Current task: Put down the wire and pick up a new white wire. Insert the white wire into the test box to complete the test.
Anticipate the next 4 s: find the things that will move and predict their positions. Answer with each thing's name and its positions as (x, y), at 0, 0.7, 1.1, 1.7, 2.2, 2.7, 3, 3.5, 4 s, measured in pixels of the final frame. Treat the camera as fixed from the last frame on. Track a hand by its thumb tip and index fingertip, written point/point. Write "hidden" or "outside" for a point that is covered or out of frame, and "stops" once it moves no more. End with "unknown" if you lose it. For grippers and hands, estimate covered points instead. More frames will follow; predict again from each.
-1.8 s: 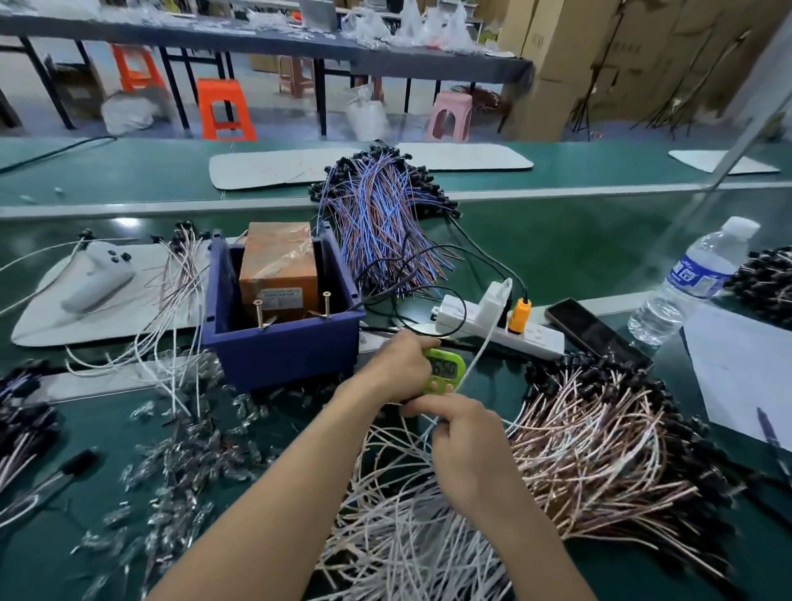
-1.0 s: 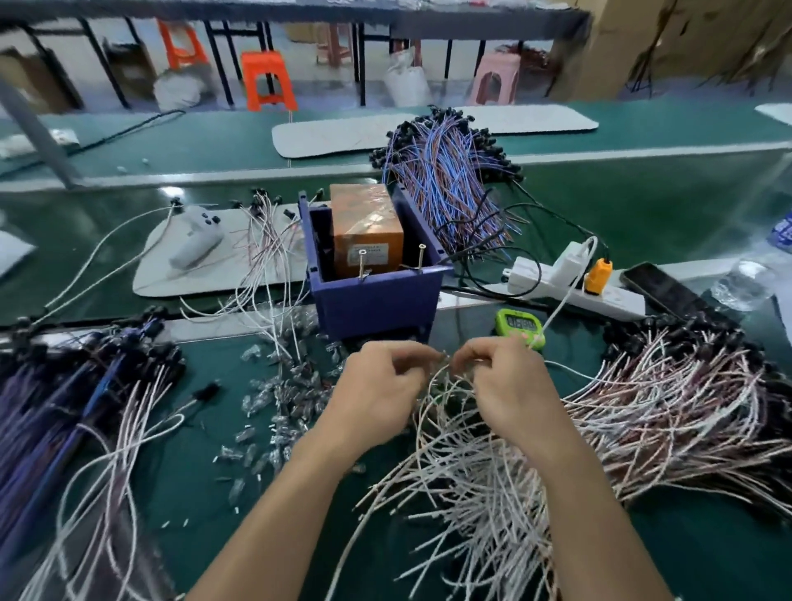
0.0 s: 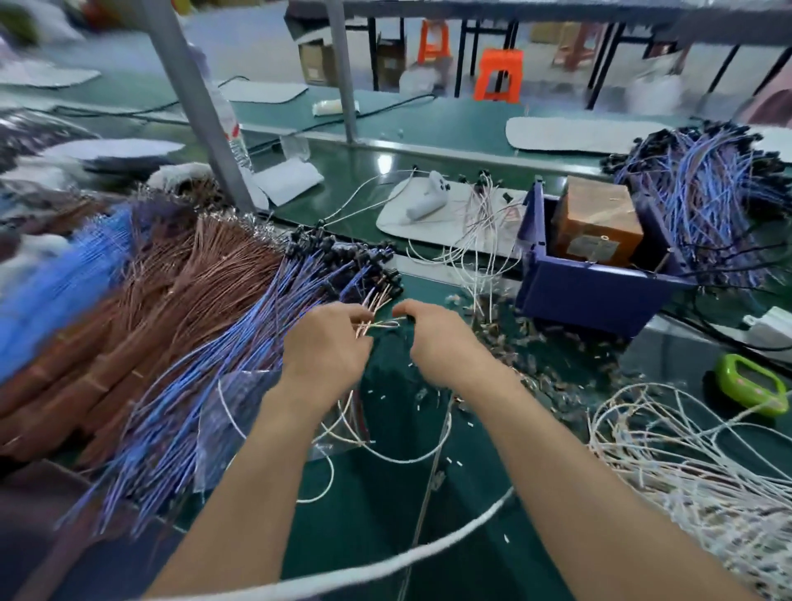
white and brown wire with black socket: hidden (388, 307) (467, 271) (544, 325) (538, 323) (504, 296) (540, 300) (582, 341) (557, 312)
left hand: (367, 334)/(372, 312) (288, 310)/(293, 313) (460, 296)/(472, 265) (482, 296)/(489, 292) (475, 321)/(484, 314) (395, 260)/(412, 260) (389, 278)/(401, 272) (572, 334)/(578, 332) (532, 295)/(545, 299)
right hand: (426, 342)/(389, 313) (448, 292)/(432, 299) (489, 273)/(474, 277) (605, 369)/(593, 355) (608, 328)/(602, 335) (603, 335)/(598, 328) (632, 328)/(628, 320) (592, 340)/(585, 351) (612, 329)/(607, 325)

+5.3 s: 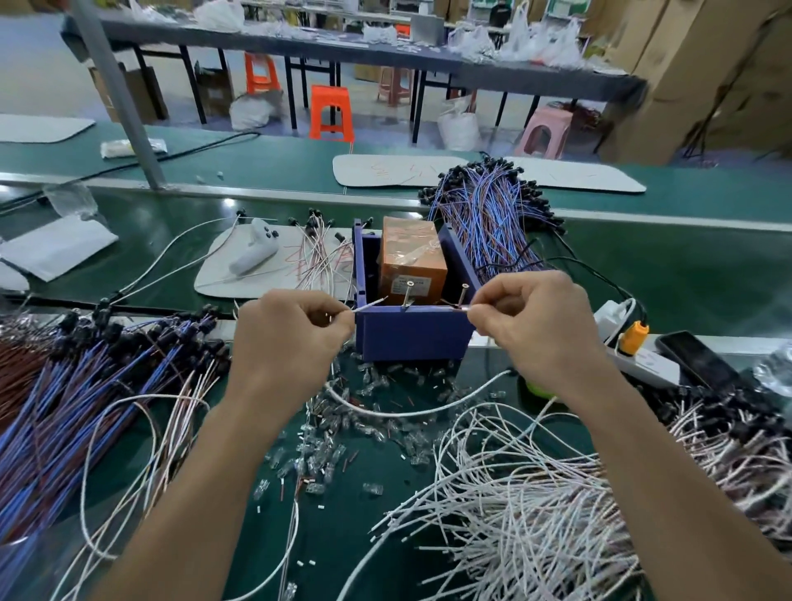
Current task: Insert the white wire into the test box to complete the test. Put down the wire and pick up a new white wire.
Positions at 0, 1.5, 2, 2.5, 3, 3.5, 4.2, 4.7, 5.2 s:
white and brown wire with black socket: (418, 413) (437, 424) (359, 406) (371, 449) (425, 406) (550, 413) hidden hidden hidden
left hand: (352, 312)/(354, 318) (375, 316)/(382, 325) (285, 328)/(294, 331) (340, 367)/(315, 373) (421, 412)/(436, 407) (483, 415)/(505, 424) (548, 469)/(544, 428) (543, 459)/(521, 401) (516, 419)/(522, 407)
right hand: (471, 313)/(472, 319) (493, 306)/(498, 313) (411, 423)/(415, 431) (419, 400)/(391, 409) (437, 400)/(414, 414) (617, 407)/(603, 403) (725, 447)/(668, 417) (575, 434)/(556, 436) (538, 420)/(515, 436)

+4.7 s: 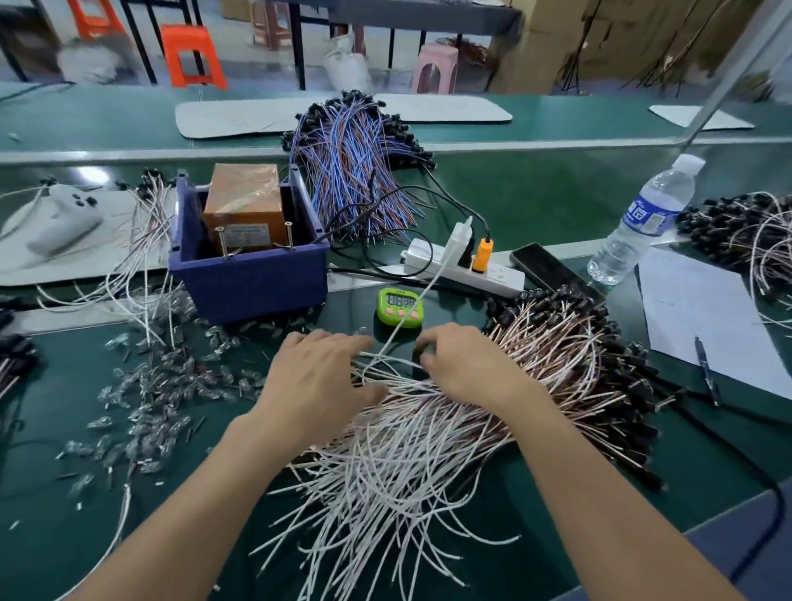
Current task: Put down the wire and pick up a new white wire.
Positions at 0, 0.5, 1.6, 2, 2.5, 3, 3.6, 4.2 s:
white and brown wire with black socket: hidden hidden hidden hidden outside (18, 407) (35, 334) (138, 321)
left hand: (392, 381)/(375, 332) (352, 349)/(359, 336) outside outside outside outside (51, 360)/(70, 336) (52, 347)/(46, 340)
right hand: (427, 352)/(415, 358) (377, 346)/(357, 366) outside (67, 364)/outside (63, 360)/(26, 368) (87, 360)/(60, 366) (34, 307)/(39, 325) (236, 339)/(208, 346)

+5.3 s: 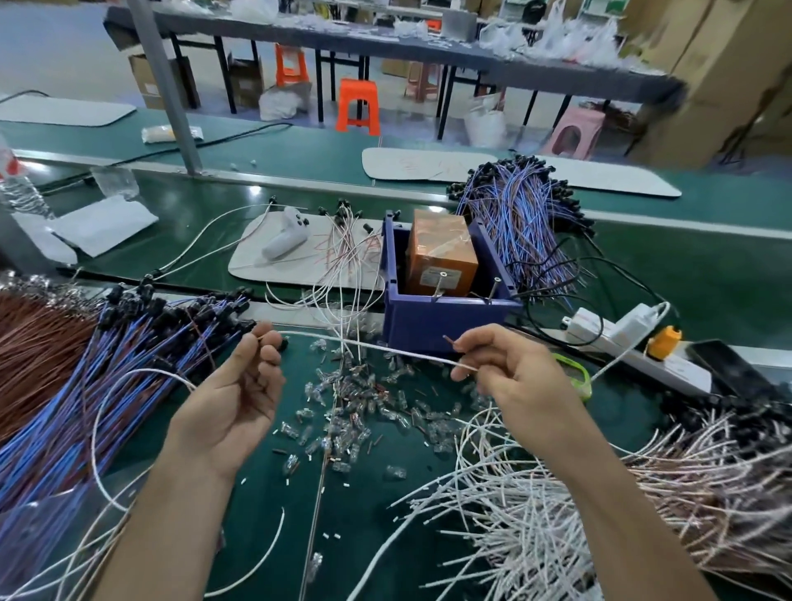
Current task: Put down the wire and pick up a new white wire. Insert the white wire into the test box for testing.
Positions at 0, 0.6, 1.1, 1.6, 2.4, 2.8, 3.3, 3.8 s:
white and brown wire with black socket: (377, 348) (410, 384) (425, 388) (402, 380) (412, 477) (469, 372) (479, 366) (479, 363)
left hand: (252, 336)/(269, 327) (290, 326)/(296, 356) (367, 363)/(375, 351) (366, 387)/(374, 359) (384, 334)/(391, 330) (401, 308)/(407, 318) (410, 304)/(418, 314) (410, 299)/(419, 308)
right hand: (485, 373)/(456, 358) (491, 358)/(470, 363) (496, 364)/(476, 371) (482, 368)/(462, 380) (485, 299)/(482, 300) (527, 317)/(530, 319) (525, 319)/(530, 321) (521, 306)/(528, 312)

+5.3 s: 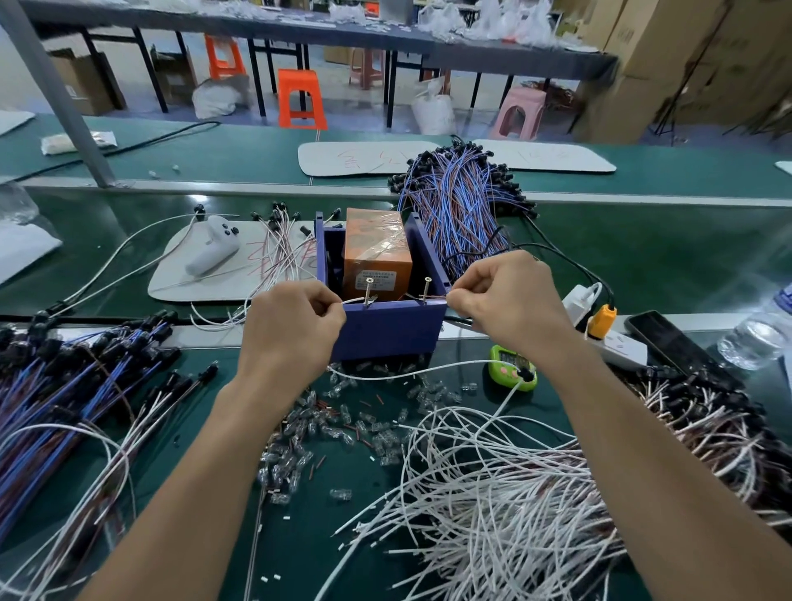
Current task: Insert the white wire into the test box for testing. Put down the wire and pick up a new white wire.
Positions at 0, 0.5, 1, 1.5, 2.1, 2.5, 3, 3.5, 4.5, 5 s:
white and brown wire with black socket: (418, 372) (413, 409) (329, 411) (412, 413) (595, 449) hidden hidden hidden hidden hidden
white and brown wire with black socket: hidden hidden hidden hidden hidden hidden hidden hidden (137, 428) (174, 388)
left hand: (336, 304)/(343, 309) (325, 318)/(331, 321) (234, 355)/(232, 362) (405, 395)/(419, 391) (513, 454)/(521, 471) (622, 509)/(598, 401) (589, 498)/(565, 449) (461, 411)/(479, 421) (101, 450)/(106, 434) (148, 420)/(142, 399)
right hand: (453, 299)/(454, 304) (470, 336)/(485, 344) (397, 417)/(406, 426) (412, 418)/(424, 415) (716, 411)/(682, 414) (665, 443)/(627, 408) (597, 442)/(579, 453) (479, 407)/(453, 408) (213, 413)/(161, 408) (208, 363)/(196, 381)

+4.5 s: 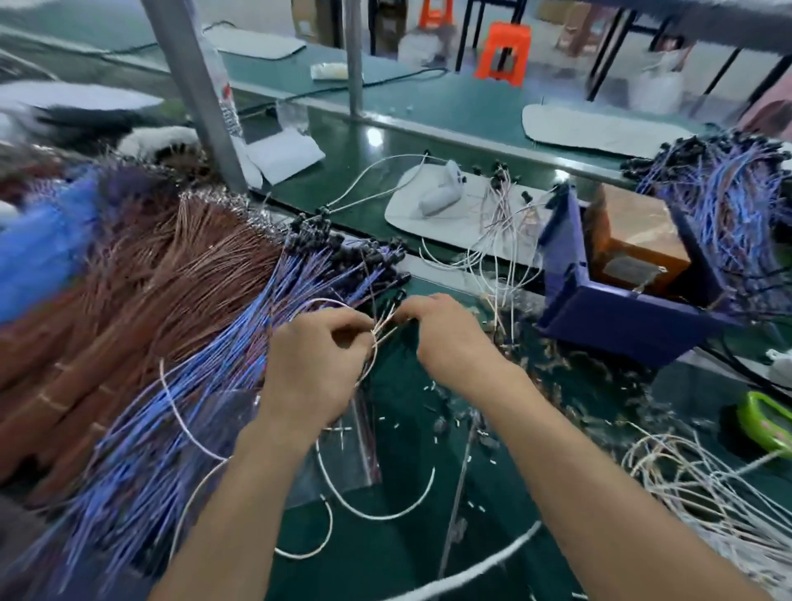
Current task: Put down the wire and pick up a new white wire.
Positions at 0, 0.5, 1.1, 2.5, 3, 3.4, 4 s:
white and brown wire with black socket: (385, 330) (440, 309) (591, 334) (635, 381) (560, 342) (583, 448) (594, 475)
left hand: (368, 337)/(375, 326) (410, 328)/(410, 308) (548, 338)/(565, 339) (589, 383)/(612, 383) (411, 294)/(467, 295) (501, 301)/(507, 326) (562, 337)/(529, 383)
right hand: (436, 341)/(393, 320) (474, 298)/(467, 310) (637, 352)/(638, 356) (679, 401)/(685, 406) (688, 404)/(688, 413) (714, 384)/(716, 375) (702, 391)/(706, 396)

